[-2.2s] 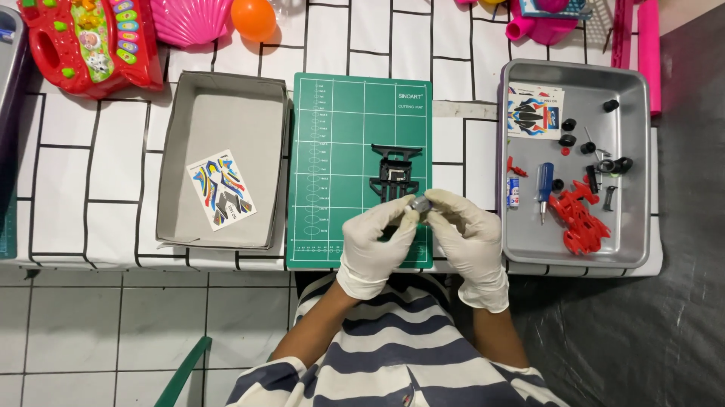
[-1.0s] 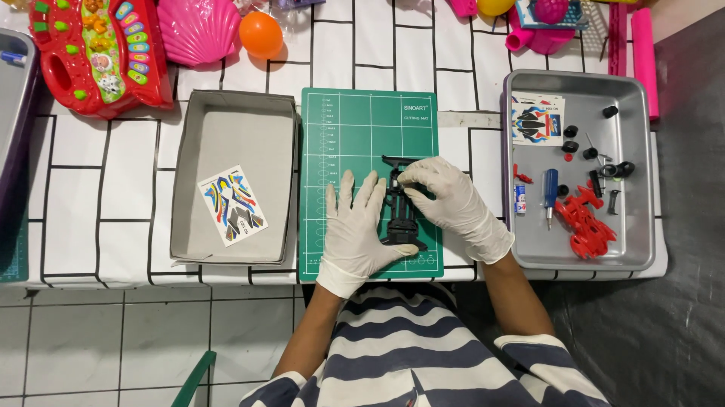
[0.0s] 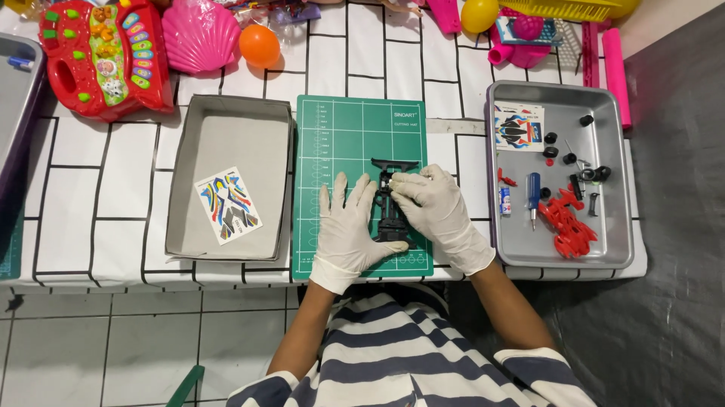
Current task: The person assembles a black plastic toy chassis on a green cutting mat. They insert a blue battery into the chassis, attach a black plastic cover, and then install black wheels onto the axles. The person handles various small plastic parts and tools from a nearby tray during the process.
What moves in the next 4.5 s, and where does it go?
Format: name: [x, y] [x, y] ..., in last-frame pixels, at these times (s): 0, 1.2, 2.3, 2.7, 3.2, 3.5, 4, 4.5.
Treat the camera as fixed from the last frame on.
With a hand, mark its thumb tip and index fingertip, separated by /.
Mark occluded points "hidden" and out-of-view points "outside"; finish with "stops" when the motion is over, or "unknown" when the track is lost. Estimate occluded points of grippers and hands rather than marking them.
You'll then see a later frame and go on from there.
narrow black plastic clip: [594, 205] hidden [603, 199] [611, 193] hidden hidden hidden [589, 200]
left hand: [410, 252]/[375, 182] [411, 260]/[375, 170] [417, 249]/[376, 175] [417, 246]/[379, 177] [416, 253]/[379, 177] [415, 248]/[377, 176] [413, 246]/[376, 178] [417, 243]/[394, 190]
right hand: [393, 190]/[393, 192] [559, 188]/[550, 172] [596, 204]/[593, 197] [607, 194]/[599, 189] [603, 167]/[592, 158] [601, 169]/[585, 159] [601, 165]/[594, 167] [489, 214]/[482, 204]

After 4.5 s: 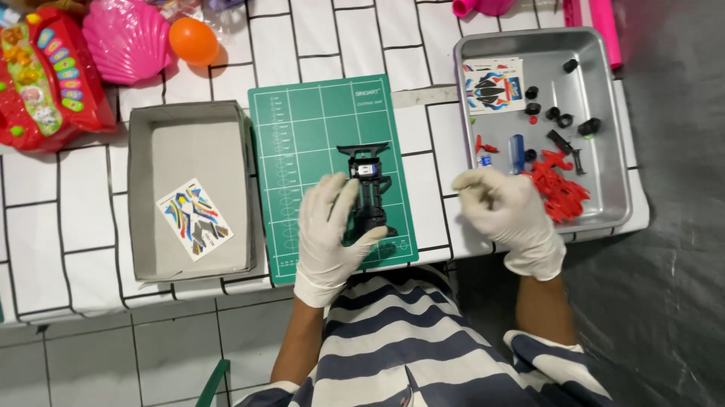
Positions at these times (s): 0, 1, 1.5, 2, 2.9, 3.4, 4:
left hand: [392, 234]/[358, 184] [360, 216]/[361, 222] [368, 217]/[369, 220] [370, 217]/[370, 217] [370, 218]/[370, 218] [366, 218]/[360, 206] [366, 219]/[366, 210]
right hand: [466, 193]/[456, 184] [392, 209]/[384, 197] [382, 230]/[380, 212] [382, 229]/[377, 210] stops

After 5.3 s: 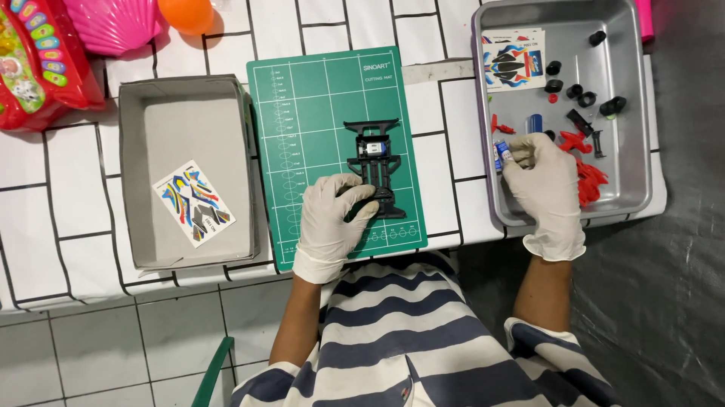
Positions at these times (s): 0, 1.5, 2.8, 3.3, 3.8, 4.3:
blue and white AA battery: [505, 153] [375, 175] stops
blue and white AA battery: [497, 159] hidden hidden hidden [489, 149] [365, 171]
left hand: [377, 203]/[371, 192] [376, 203]/[369, 192] [377, 205]/[371, 190] [393, 225]/[353, 161] [388, 227]/[355, 151] [387, 228]/[355, 154]
right hand: [507, 161]/[511, 145] [370, 158]/[373, 147] [420, 158]/[417, 147] [493, 158]/[492, 133] [477, 153]/[488, 132] [372, 189]/[359, 184]

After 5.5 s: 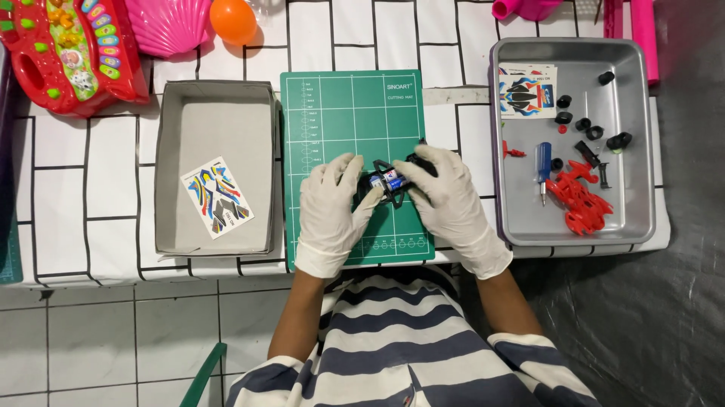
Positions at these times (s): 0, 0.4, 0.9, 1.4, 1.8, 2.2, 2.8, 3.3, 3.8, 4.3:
black plastic toy car chassis: [389, 182] [401, 189] [392, 185] [384, 199] [381, 201] stops
small silver motor: hidden [395, 208] [394, 208] [385, 222] [381, 224] stops
blue and white AA battery: [386, 176] [398, 183] [388, 183] [378, 196] [375, 199] [374, 200] [372, 205] [374, 205] [373, 194] [373, 195]
blue and white AA battery: [391, 185] [408, 186] [399, 182] [390, 194] [386, 197] [385, 198] [384, 201] stops
left hand: [382, 191]/[363, 162] [386, 185]/[370, 192] [387, 205]/[377, 171] [373, 177]/[374, 178] [368, 179]/[368, 178] [368, 180]/[366, 176] [366, 184]/[369, 183] [370, 188]/[372, 182] [376, 197]/[372, 179] [374, 198]/[372, 179]
right hand: [415, 185]/[401, 165] [407, 190]/[415, 166] [395, 183]/[417, 157] [387, 196]/[389, 174] [384, 198]/[382, 176] [382, 197]/[380, 179] [381, 201]/[385, 179] [379, 201]/[381, 185] stops

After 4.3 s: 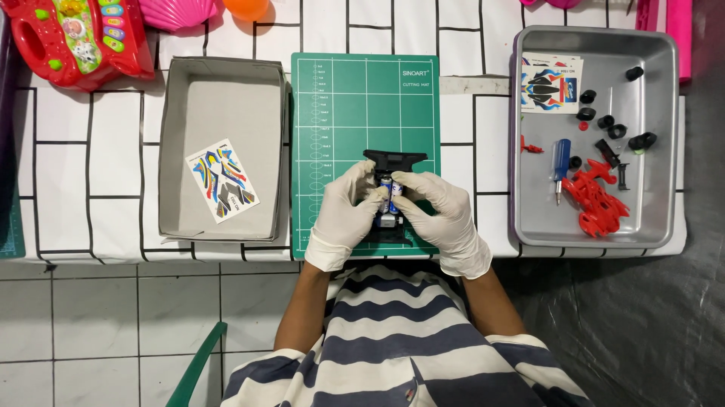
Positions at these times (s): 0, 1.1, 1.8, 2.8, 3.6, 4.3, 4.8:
blue and white AA battery: [385, 187] [382, 203] [381, 196] stops
left hand: [385, 189]/[383, 169] [384, 184]/[378, 166] [386, 172]/[381, 161] [381, 171]/[380, 166] stops

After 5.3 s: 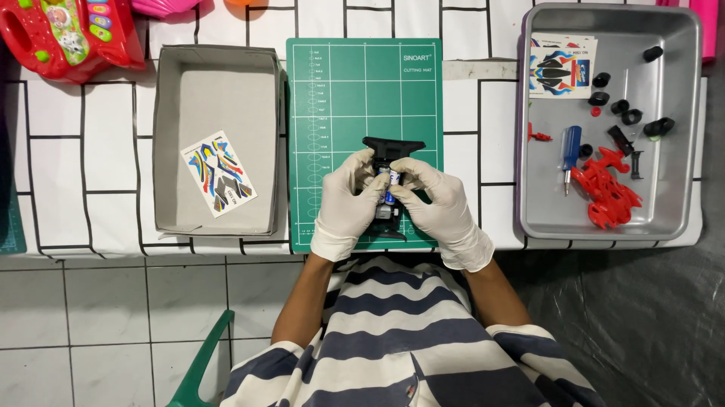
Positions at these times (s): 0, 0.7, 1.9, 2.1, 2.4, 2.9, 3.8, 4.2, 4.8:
black plastic toy car chassis: [387, 189] [390, 190] [386, 189] [385, 188] [386, 188] [385, 189] [378, 182] stops
blue and white AA battery: [392, 187] [394, 187] [390, 187] [391, 187] [391, 187] [391, 187] [378, 182] [374, 192] [525, 177]
left hand: [384, 175]/[378, 154] [388, 178]/[377, 158] [384, 175]/[376, 157] [385, 174]/[377, 156] [385, 174]/[376, 156] [385, 174]/[378, 155] [363, 157]/[366, 152] [361, 157]/[365, 153] [355, 158]/[353, 151]
right hand: [387, 183]/[394, 166] [387, 187]/[396, 169] [371, 212]/[389, 166] [371, 212]/[389, 166] [372, 213]/[389, 165] [372, 211]/[390, 165] [369, 185]/[377, 163] [365, 184]/[364, 175] [505, 174]/[515, 165]

